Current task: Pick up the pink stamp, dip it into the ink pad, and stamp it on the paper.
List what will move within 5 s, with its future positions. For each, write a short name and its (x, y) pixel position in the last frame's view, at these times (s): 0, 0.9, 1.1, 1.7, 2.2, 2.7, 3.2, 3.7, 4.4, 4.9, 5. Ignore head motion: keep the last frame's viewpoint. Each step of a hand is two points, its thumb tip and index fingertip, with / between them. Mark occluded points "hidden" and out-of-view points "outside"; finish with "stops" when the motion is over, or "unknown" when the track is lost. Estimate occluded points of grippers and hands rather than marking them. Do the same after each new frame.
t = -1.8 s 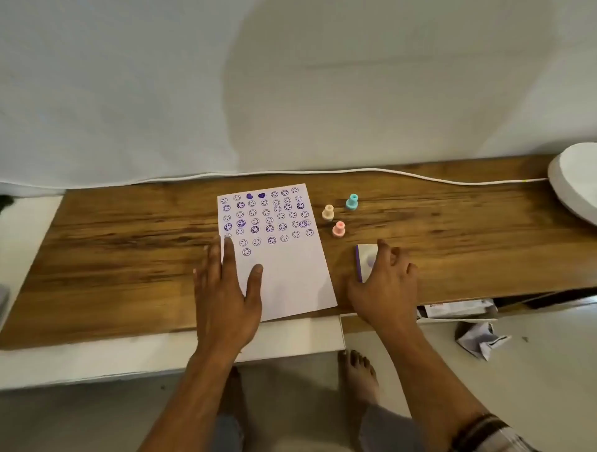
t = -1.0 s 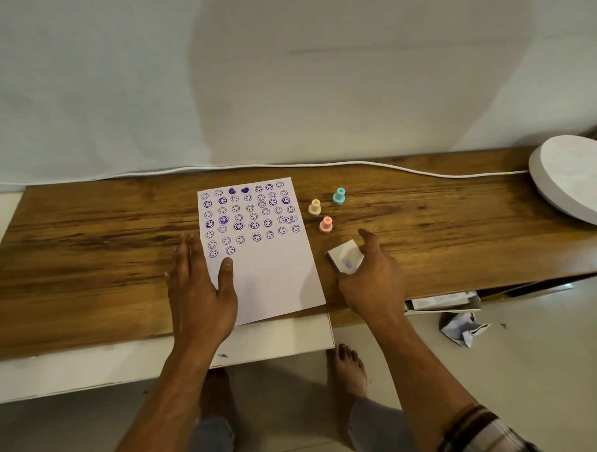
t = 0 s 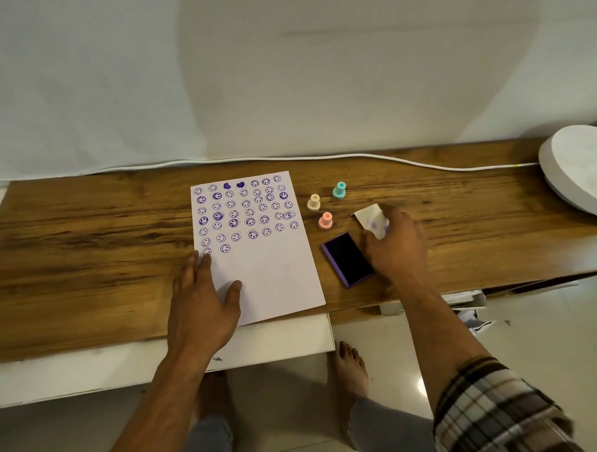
pink stamp: (326, 220) (293, 264) (287, 264) (347, 238) (340, 250) (340, 250) (330, 256) (303, 259) (240, 244) (232, 245) (231, 246)
small pink stamp cap: hidden (281, 265) (276, 266) (255, 260) (258, 261) (262, 260) (287, 265) (289, 262) (222, 278) stops
left hand: (236, 284)/(205, 256) (283, 276)/(279, 250) (278, 276)/(274, 255) (260, 271)/(254, 255) (263, 272)/(256, 255) (269, 271)/(261, 253) (288, 278)/(285, 261) (292, 273)/(290, 256) (223, 285)/(219, 272) stops
right hand: (365, 233)/(384, 206) (295, 266)/(294, 251) (290, 267)/(288, 251) (346, 239)/(351, 225) (342, 258)/(347, 246) (343, 255)/(347, 243) (335, 262)/(336, 244) (310, 264)/(309, 245) (245, 242)/(240, 228) (242, 241)/(234, 230) (240, 240)/(232, 229)

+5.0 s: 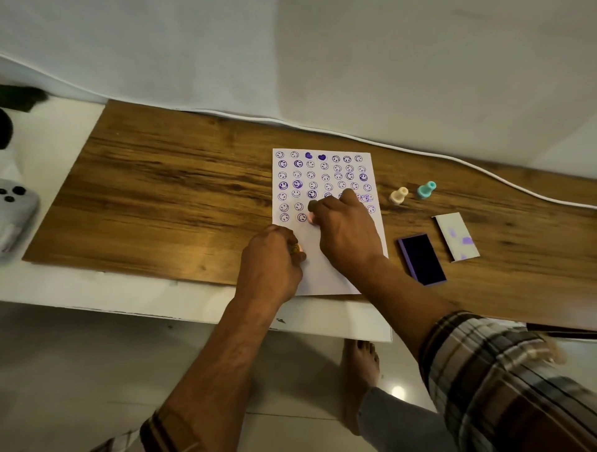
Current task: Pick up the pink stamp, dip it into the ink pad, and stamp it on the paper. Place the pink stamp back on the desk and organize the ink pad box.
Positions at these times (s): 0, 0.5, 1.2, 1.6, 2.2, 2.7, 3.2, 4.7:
pink stamp: (312, 217) (329, 209) (371, 241) (390, 231) (413, 220) stops
small pink stamp cap: (298, 248) (301, 245) (361, 242) (379, 231) hidden hidden hidden hidden
purple ink pad: (422, 259) (422, 259) (422, 259) (422, 259) (422, 259) (422, 259) (422, 259) (377, 261)
white ink-stained ink pad lid: (457, 237) (457, 237) (457, 237) (457, 237) (457, 237) (466, 227) (428, 252) (387, 255)
left hand: (300, 253)/(295, 238) (304, 247)/(301, 234) (359, 246)/(357, 235) (363, 240)/(358, 227) (336, 234)/(336, 219) (336, 231)/(336, 218) (339, 233)/(340, 218) (361, 240)/(378, 243)
right hand: (323, 213)/(316, 200) (340, 208)/(338, 198) (372, 248)/(381, 232) (390, 233)/(399, 219) (429, 210)/(441, 200) (449, 233)/(489, 211) (409, 256)/(448, 232) (379, 251)/(394, 233)

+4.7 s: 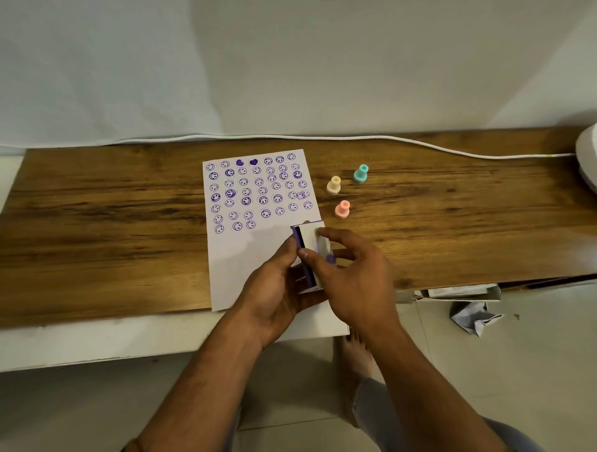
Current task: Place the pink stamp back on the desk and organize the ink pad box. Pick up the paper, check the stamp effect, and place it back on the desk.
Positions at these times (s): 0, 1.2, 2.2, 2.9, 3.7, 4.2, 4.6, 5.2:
purple ink pad: (306, 258) (302, 249) (304, 252) (293, 252) (293, 257) (300, 246) (355, 237) (342, 225)
white ink-stained ink pad lid: (317, 250) (314, 247) (318, 253) (297, 260) (303, 262) (309, 249) (364, 245) (347, 238)
left hand: (291, 240)/(313, 238) (292, 235)/(304, 232) (300, 241)/(314, 232) (293, 238)/(310, 236) (294, 241)/(313, 241) (289, 239)/(306, 242) (242, 252)/(220, 229) (259, 264)/(221, 222)
right hand: (303, 248)/(320, 226) (308, 244)/(322, 217) (332, 234)/(337, 225) (311, 289)/(313, 218) (308, 290)/(309, 225) (313, 280)/(333, 213) (354, 263)/(390, 221) (289, 280)/(300, 240)

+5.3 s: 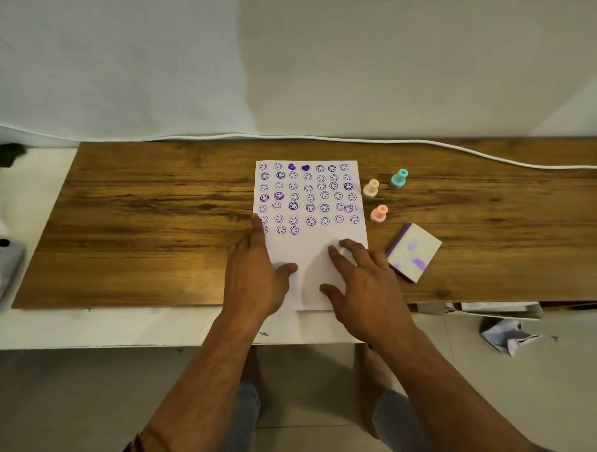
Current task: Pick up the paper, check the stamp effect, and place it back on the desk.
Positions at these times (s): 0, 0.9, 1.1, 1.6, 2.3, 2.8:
white paper with purple stamp marks: (311, 230) (307, 213) (308, 212) (307, 210) (309, 226) (305, 226)
left hand: (294, 263)/(256, 218) (263, 246)/(265, 228) (264, 245)/(266, 226) (262, 244)/(263, 225) (267, 255)/(254, 226) (275, 246)/(251, 216)
right hand: (322, 282)/(335, 241) (366, 239)/(369, 229) (369, 236)/(370, 233) (368, 235)/(368, 230) (365, 234)/(367, 228) (325, 235)/(360, 185)

